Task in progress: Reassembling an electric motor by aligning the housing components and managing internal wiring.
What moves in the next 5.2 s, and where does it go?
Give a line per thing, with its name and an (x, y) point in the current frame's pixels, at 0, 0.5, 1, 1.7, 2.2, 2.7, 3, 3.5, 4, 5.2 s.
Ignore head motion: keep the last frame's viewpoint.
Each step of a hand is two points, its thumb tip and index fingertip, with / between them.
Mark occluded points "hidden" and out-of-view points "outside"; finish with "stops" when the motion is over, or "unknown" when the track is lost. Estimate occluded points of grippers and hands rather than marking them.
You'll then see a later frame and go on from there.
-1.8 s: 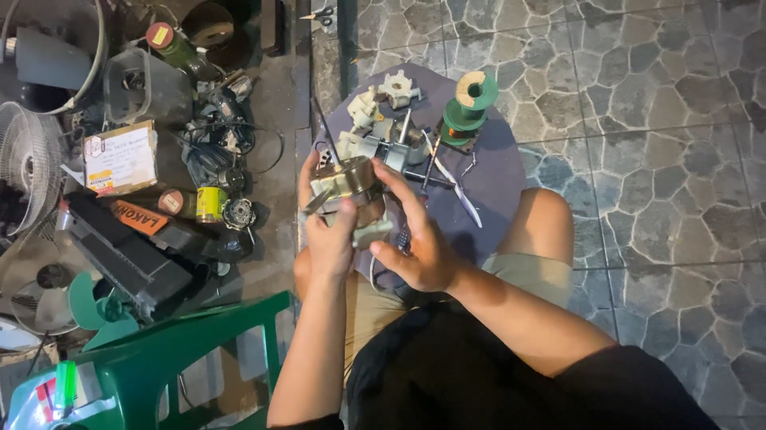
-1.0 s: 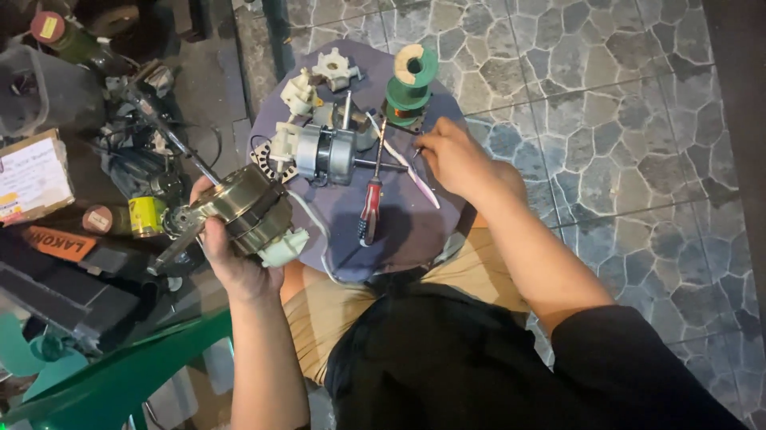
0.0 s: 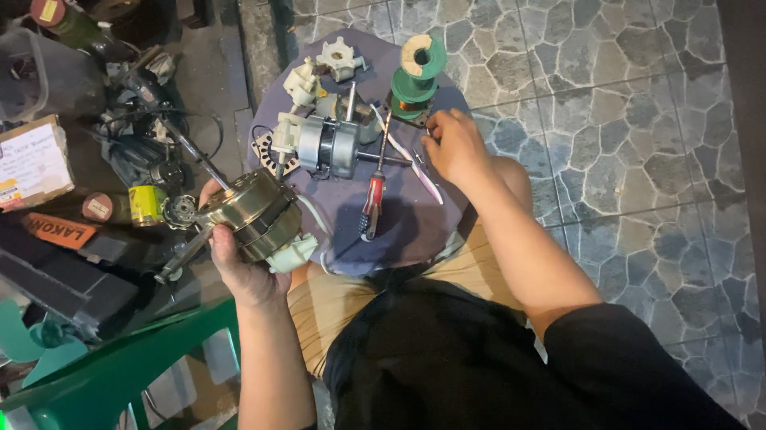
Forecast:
brass-colored fan motor: (255, 215) (252, 218) (256, 219) (280, 201) (298, 199) (299, 204) (301, 208) (292, 246) stops
small silver screw: (419, 160) (418, 161) (418, 161) (405, 150) (381, 159) (374, 168) (364, 174) (318, 221) (297, 209) (236, 236)
left hand: (215, 225)/(214, 181) (210, 233)/(209, 187) (213, 231)/(210, 184) (304, 190)/(253, 180) (331, 193)/(274, 178) (333, 201)/(260, 179) (329, 213)/(244, 183) (351, 202)/(344, 187) (327, 177)/(321, 169) (319, 198)/(294, 161)
right hand: (425, 142)/(430, 131) (425, 155)/(421, 150) (423, 168)/(418, 160) (416, 148)/(415, 142) (396, 152)/(395, 148) (394, 158)/(389, 151) (384, 164)/(378, 151) (356, 192)/(354, 178) (343, 174)/(337, 169) (318, 173)/(313, 167)

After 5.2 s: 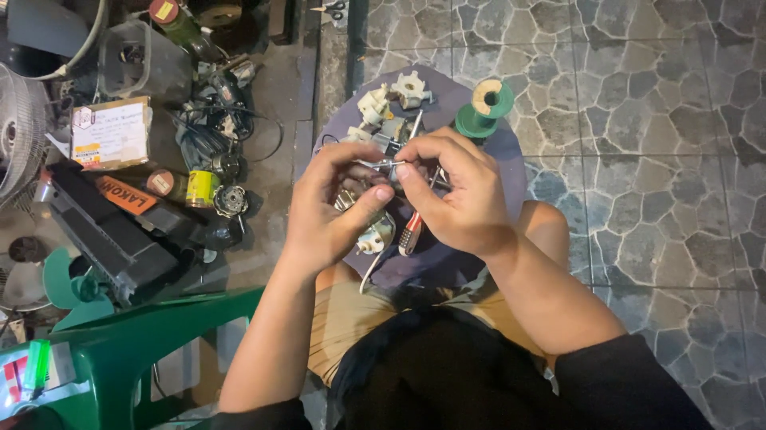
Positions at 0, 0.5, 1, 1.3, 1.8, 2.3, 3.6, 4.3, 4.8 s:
left hand: (390, 187)/(375, 152) (399, 189)/(375, 134) (389, 183)/(368, 146) (386, 176)/(384, 165) (378, 170)/(375, 161) (380, 174)/(384, 161) (395, 184)/(381, 154) (385, 172)/(387, 163) (387, 174)/(384, 164)
right hand: (400, 163)/(397, 157) (403, 160)/(401, 158) (405, 167)/(401, 161) (403, 171)/(398, 162) (400, 166)/(394, 172) (399, 172)/(398, 168) (403, 171)/(398, 169) (404, 166)/(398, 176) (403, 166)/(394, 164)

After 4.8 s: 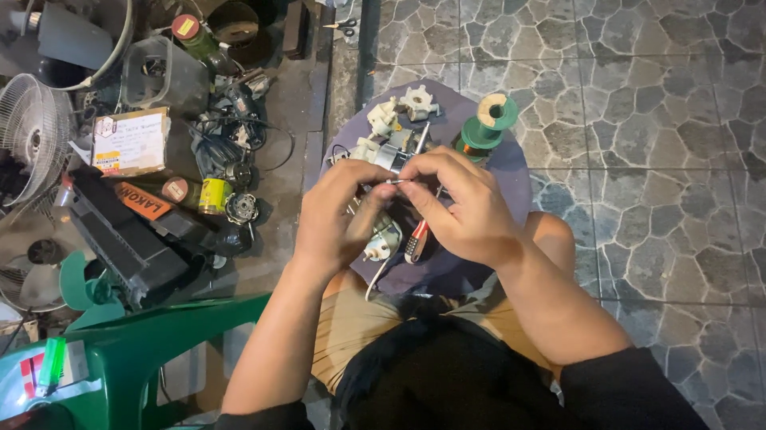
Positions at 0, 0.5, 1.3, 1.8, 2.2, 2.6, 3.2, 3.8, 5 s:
left hand: (392, 185)/(390, 175) (396, 195)/(387, 174) (396, 191)/(393, 170) (391, 186)/(393, 180) (386, 186)/(391, 185) (386, 182)/(388, 174) (382, 177)/(388, 172) (375, 174)/(388, 185) (366, 175)/(381, 180)

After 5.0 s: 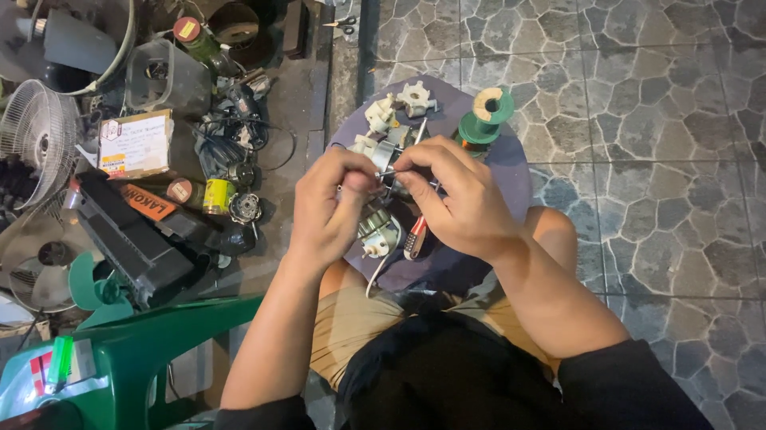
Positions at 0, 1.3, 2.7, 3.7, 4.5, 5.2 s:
brass-colored fan motor: (371, 221) (371, 221) (355, 204) (340, 206) (401, 180) (372, 178)
left hand: (363, 171)/(379, 176) (359, 167)/(368, 150) (316, 205)/(320, 192) (315, 196)/(316, 178) (344, 169)/(348, 144) (331, 191)/(355, 170)
right hand: (405, 168)/(397, 170) (405, 167)/(410, 163) (368, 219)/(378, 193) (356, 240)/(384, 176) (398, 234)/(436, 154) (366, 223)/(409, 154)

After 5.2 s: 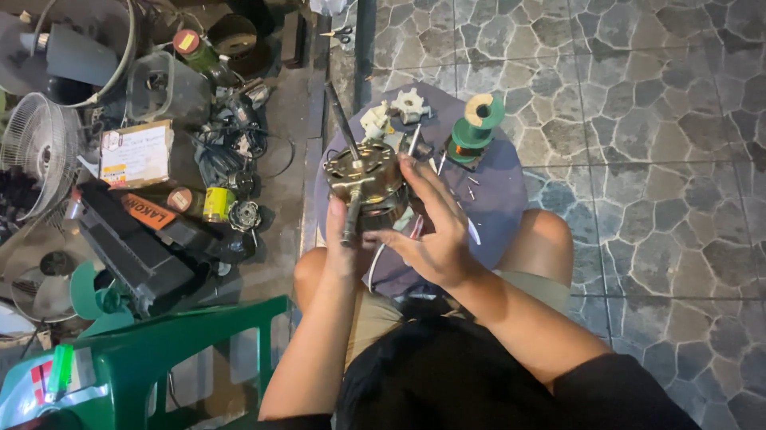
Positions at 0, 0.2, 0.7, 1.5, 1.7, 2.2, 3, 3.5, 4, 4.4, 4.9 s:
brass-colored fan motor: (369, 188) (363, 190) (353, 183) (360, 176) (360, 176) (363, 189) (359, 195) (361, 195) (369, 196) (380, 183) (376, 191)
small silver screw: hidden hidden (391, 181) (376, 185) (378, 184) (377, 201) (381, 221) (382, 217) hidden hidden hidden
left hand: (330, 199)/(353, 178) (316, 182)/(355, 170) (301, 178)/(349, 166) (305, 167)/(370, 169) (305, 170)/(369, 176) (303, 185)/(359, 177) (306, 205)/(340, 185) (310, 207)/(347, 186) (356, 220)/(381, 194) (361, 198)/(370, 170) (353, 210)/(372, 182)
right hand: (364, 231)/(405, 163) (366, 228)/(398, 157) (405, 187)/(411, 171) (391, 193)/(382, 196) (390, 188)/(382, 194) (388, 201)/(379, 209) (386, 222)/(391, 224) (387, 220)/(389, 219) (378, 216)/(381, 178) (379, 197)/(395, 141) (378, 208)/(383, 149)

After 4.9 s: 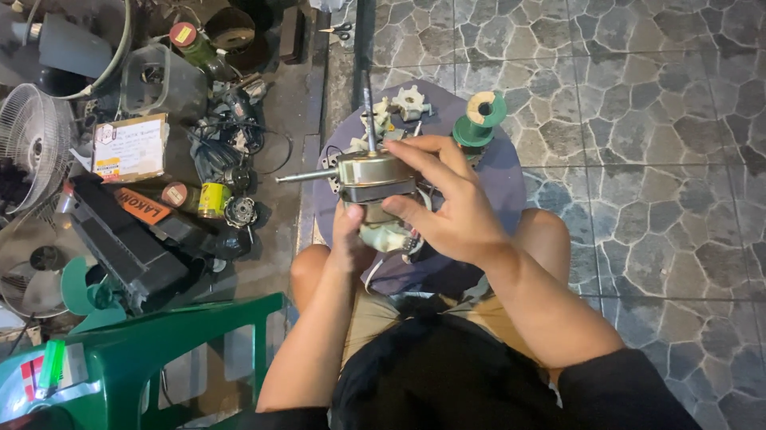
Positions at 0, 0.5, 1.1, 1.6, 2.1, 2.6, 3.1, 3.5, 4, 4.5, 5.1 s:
brass-colored fan motor: (377, 188) (338, 157) (368, 174) (352, 167) (365, 176) (371, 182) (378, 192) (383, 196) (385, 200) (378, 202) (379, 197)
small silver screw: hidden hidden hidden (439, 166) (382, 176) (388, 184) (387, 192) hidden hidden hidden hidden
left hand: (353, 207)/(372, 179) (290, 173)/(360, 143) (328, 190)/(376, 162) (364, 199)/(340, 168) (392, 205)/(344, 155) (392, 208)/(377, 184) (386, 215)/(373, 186) (376, 213)/(370, 167) (378, 217)/(374, 172) (384, 225)/(374, 179) (381, 225)/(368, 181)
right hand: (379, 204)/(385, 144) (390, 200)/(402, 190) (380, 212)/(390, 184) (455, 156)/(461, 143) (392, 165)/(384, 174) (400, 178)/(391, 176) (409, 187)/(390, 176) (404, 186)/(383, 177) (408, 191)/(384, 181) (405, 196)/(392, 191) (401, 190)/(389, 172)

